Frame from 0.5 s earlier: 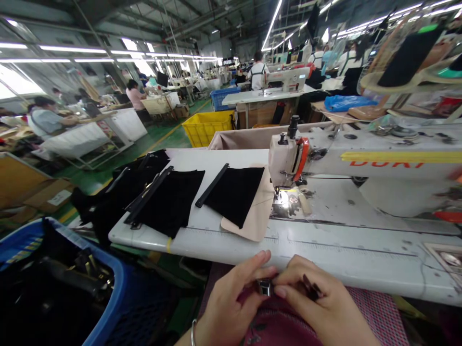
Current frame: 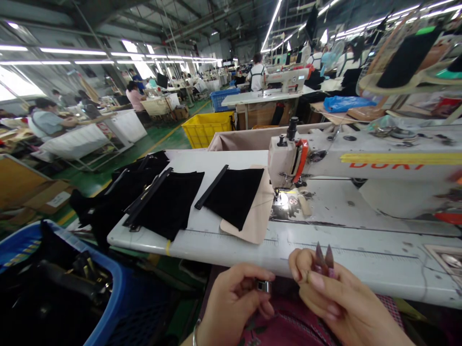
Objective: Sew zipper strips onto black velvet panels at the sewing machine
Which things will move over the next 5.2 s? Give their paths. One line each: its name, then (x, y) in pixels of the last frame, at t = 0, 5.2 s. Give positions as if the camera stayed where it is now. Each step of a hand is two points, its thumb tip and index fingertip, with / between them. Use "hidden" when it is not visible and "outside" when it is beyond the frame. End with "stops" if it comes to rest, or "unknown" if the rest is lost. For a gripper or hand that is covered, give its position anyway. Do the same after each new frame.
left hand: (271, 294)/(270, 279) (267, 197)/(270, 201)

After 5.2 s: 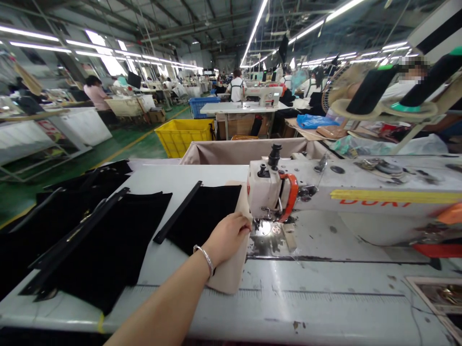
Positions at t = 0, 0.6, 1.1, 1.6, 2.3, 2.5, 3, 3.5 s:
pink thread snips: hidden (284, 234) (257, 253) (233, 250) (239, 246) (262, 253) (325, 240) (325, 240)
left hand: (247, 229)/(251, 233) (241, 234)/(245, 233) (232, 226)/(232, 227) (233, 227)/(232, 228) (235, 230)/(235, 229) (243, 239)/(242, 237) (266, 267)/(272, 271) (254, 240)/(269, 230)

